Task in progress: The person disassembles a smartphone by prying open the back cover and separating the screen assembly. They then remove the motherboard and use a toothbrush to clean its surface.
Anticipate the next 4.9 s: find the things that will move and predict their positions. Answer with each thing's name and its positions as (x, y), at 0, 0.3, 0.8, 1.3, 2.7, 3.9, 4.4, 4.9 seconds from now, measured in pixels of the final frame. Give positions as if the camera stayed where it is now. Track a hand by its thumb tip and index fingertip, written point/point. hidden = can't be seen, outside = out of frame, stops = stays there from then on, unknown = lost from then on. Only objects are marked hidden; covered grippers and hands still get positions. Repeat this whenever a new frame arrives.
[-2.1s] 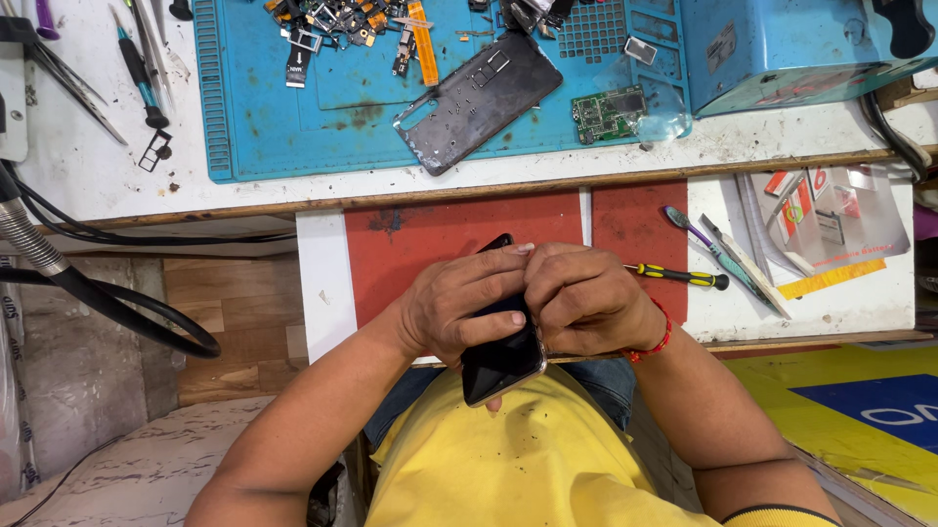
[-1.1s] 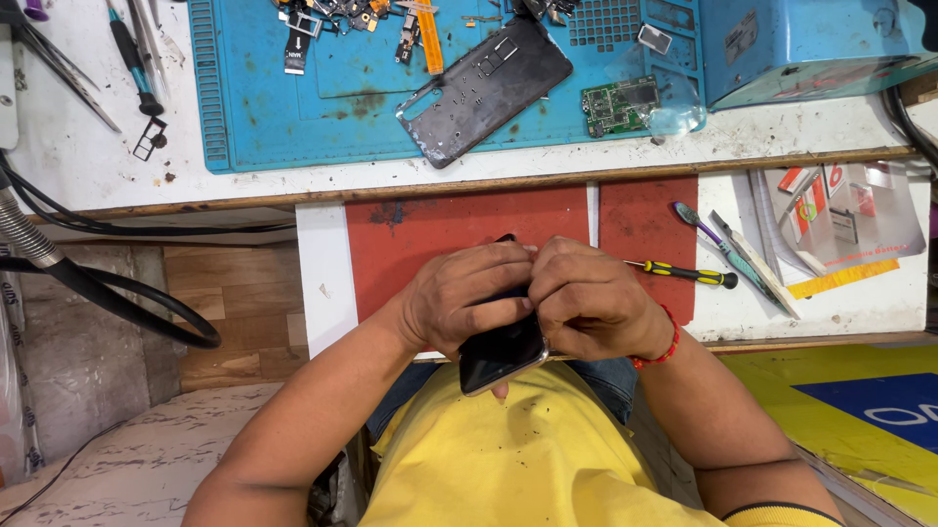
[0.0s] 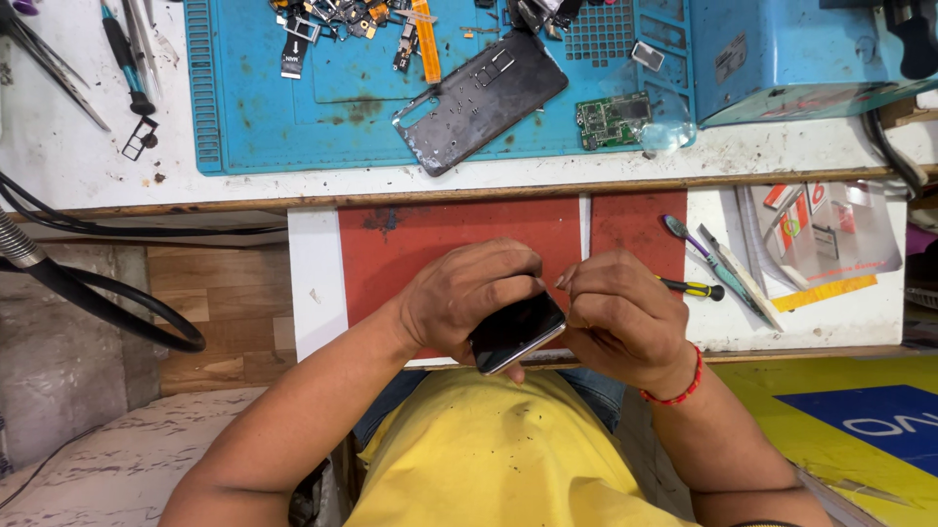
black smartphone: (514, 328) (531, 323) (548, 301) (558, 300) (508, 285) (507, 288) (539, 253) (514, 264)
left hand: (530, 386)/(542, 289) (544, 380)/(550, 281) (560, 338)/(565, 262) (565, 335)/(568, 258) (547, 227)/(527, 263) (556, 187)/(555, 252) (556, 190)/(541, 244) (501, 224)/(512, 237)
right hand: (560, 302)/(578, 311) (579, 298)/(592, 303) (597, 287)/(599, 281) (604, 288)/(600, 287) (575, 258)/(582, 251) (523, 293)/(531, 271) (509, 332)/(500, 317) (495, 344)/(477, 346)

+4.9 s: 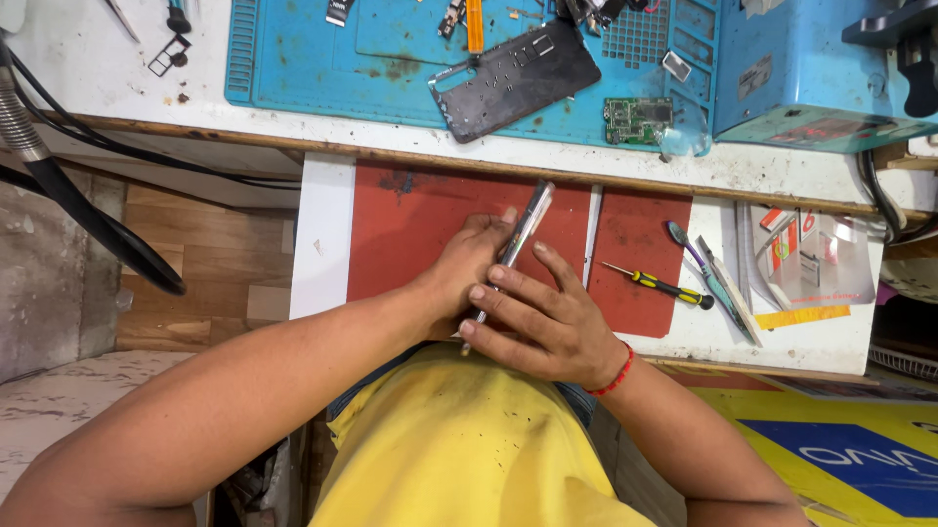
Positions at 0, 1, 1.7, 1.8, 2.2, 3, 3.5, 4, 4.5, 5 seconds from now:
black smartphone: (511, 256) (557, 260) (573, 245) (574, 241) (577, 219) (577, 236) (553, 243) (545, 247) (534, 245) (525, 248)
left hand: (503, 217)/(510, 233) (558, 334)/(584, 222) (574, 325)/(590, 222) (579, 324)/(594, 213) (596, 303)/(601, 211) (593, 218)/(576, 219) (577, 213)/(544, 224) (568, 216)/(543, 210) (564, 223)/(563, 220) (529, 241)/(550, 211)
right hand: (484, 329)/(469, 326) (577, 271)/(618, 236) (608, 259)/(641, 238) (609, 259)/(635, 241) (579, 246)/(624, 216) (597, 243)/(642, 218) (586, 248)/(603, 230) (561, 259)/(574, 243) (552, 247)/(576, 232) (537, 282)/(565, 208)

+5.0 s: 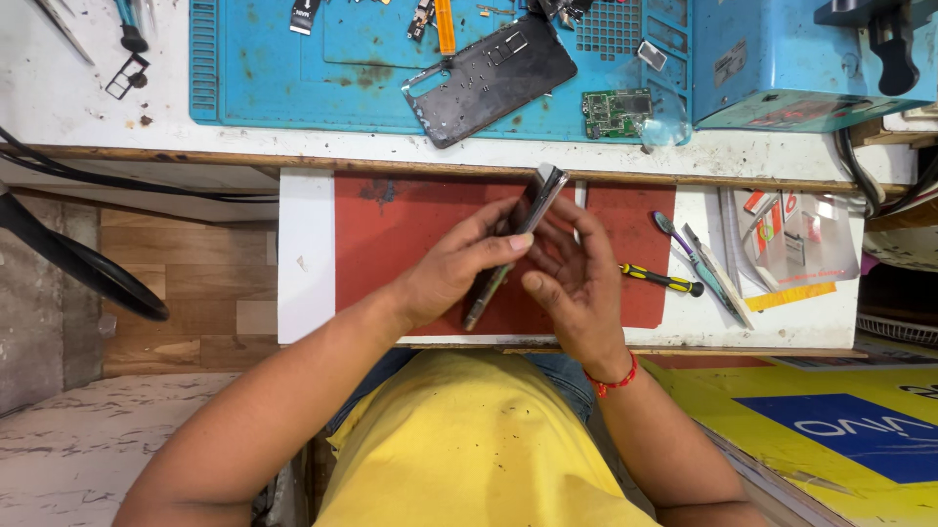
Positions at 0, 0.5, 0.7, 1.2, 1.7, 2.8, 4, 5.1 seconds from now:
black smartphone: (513, 246) (505, 210) (500, 214) (472, 221) (467, 223) (456, 236) (480, 236) (479, 234)
silver phone midframe: (525, 237) (525, 213) (524, 219) (518, 216) (543, 202) (514, 78) (521, 92) (521, 92)
left hand: (517, 240)/(535, 207) (517, 234)/(503, 172) (506, 235)/(493, 173) (467, 236)/(493, 186) (433, 215)/(494, 177) (402, 220)/(466, 184) (347, 241)/(445, 225) (433, 229)/(504, 212)
right hand: (528, 281)/(550, 203) (516, 306)/(512, 247) (517, 307)/(509, 249) (532, 287)/(519, 246) (561, 262)/(543, 255) (554, 115)/(579, 78) (553, 252)/(585, 199) (516, 317)/(517, 300)

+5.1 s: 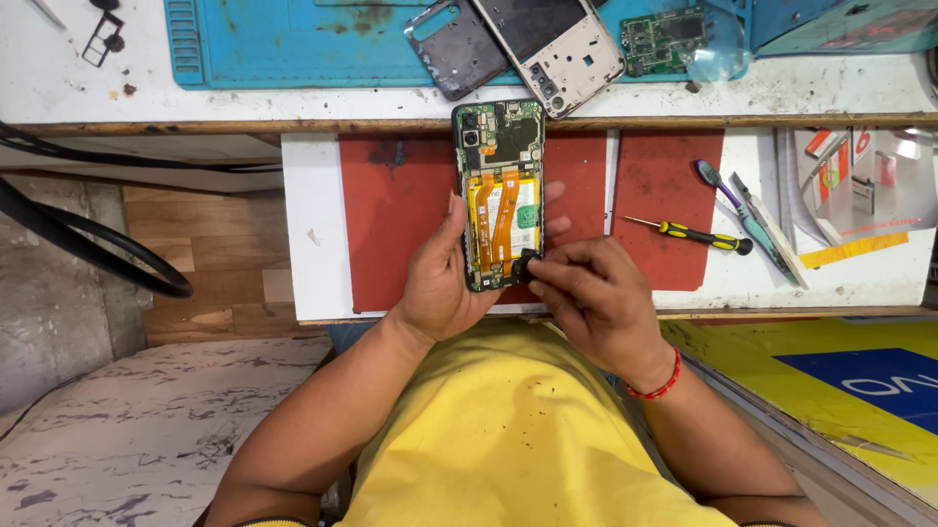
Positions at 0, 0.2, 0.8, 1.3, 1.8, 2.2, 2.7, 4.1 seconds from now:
black smartphone: (500, 195) (510, 206) (524, 220) (531, 228) (531, 226) (532, 227) (440, 194) (454, 180)
left hand: (449, 192)/(526, 169) (462, 202)/(535, 185) (482, 218)/(544, 209) (496, 228)/(548, 222) (492, 226)/(547, 220) (493, 224)/(549, 217) (394, 225)/(461, 153) (382, 195)/(463, 118)
right hand: (541, 282)/(543, 265) (556, 245)/(563, 235) (565, 211)/(561, 199) (569, 214)/(577, 205) (571, 215)/(578, 204) (569, 214)/(580, 204) (497, 304)/(511, 298) (499, 301)/(494, 279)

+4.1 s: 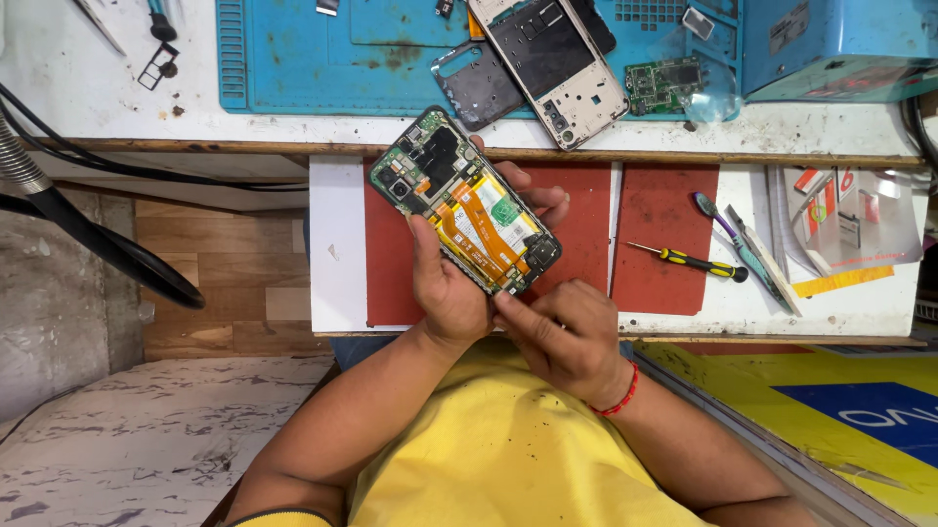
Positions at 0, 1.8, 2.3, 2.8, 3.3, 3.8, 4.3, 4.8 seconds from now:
small green circuit board: (663, 85) (663, 85) (663, 85) (663, 85) (630, 89) (635, 72) outside (507, 251)
left hand: (399, 215)/(476, 147) (472, 247)/(521, 249) (474, 248)/(522, 248) (477, 246)/(526, 249) (470, 245)/(516, 247) (463, 240)/(510, 243) (470, 241)/(512, 240) (501, 287)/(483, 221)

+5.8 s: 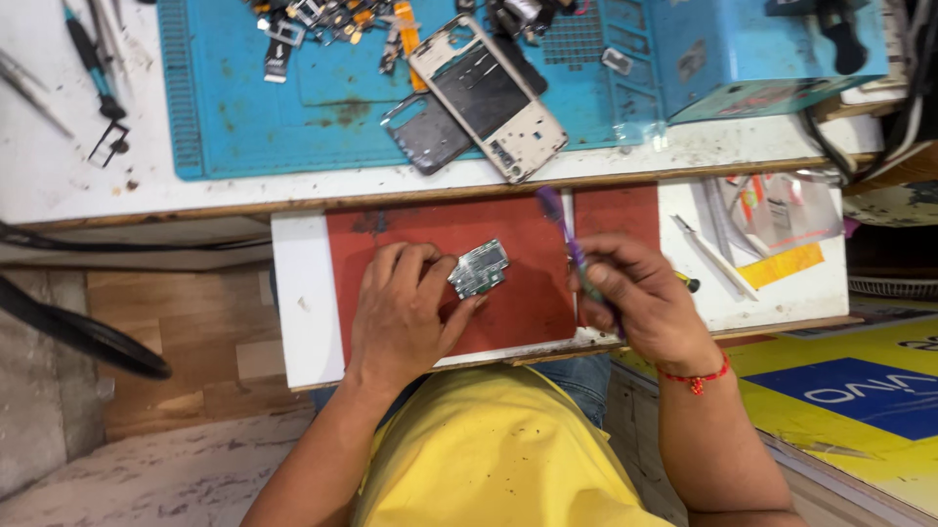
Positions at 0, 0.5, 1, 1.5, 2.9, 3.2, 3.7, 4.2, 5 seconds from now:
purple and teal toothbrush: (576, 253) (519, 261) (500, 283) (506, 289) (506, 259) (486, 294) (493, 285) (521, 264) (472, 293)
left hand: (476, 301)/(452, 262) (475, 300)/(451, 262) (465, 299)/(441, 265) (451, 301)/(428, 267) (474, 299)/(451, 262) (476, 300)/(452, 264) (479, 299)/(455, 264) (482, 293)/(454, 264) (478, 303)/(451, 246)
right hand: (591, 273)/(574, 251) (543, 308)/(505, 266) (530, 312)/(490, 267) (524, 326)/(485, 273) (546, 314)/(505, 264) (541, 324)/(502, 273) (552, 316)/(505, 270) (564, 307)/(524, 268) (541, 319)/(497, 278)

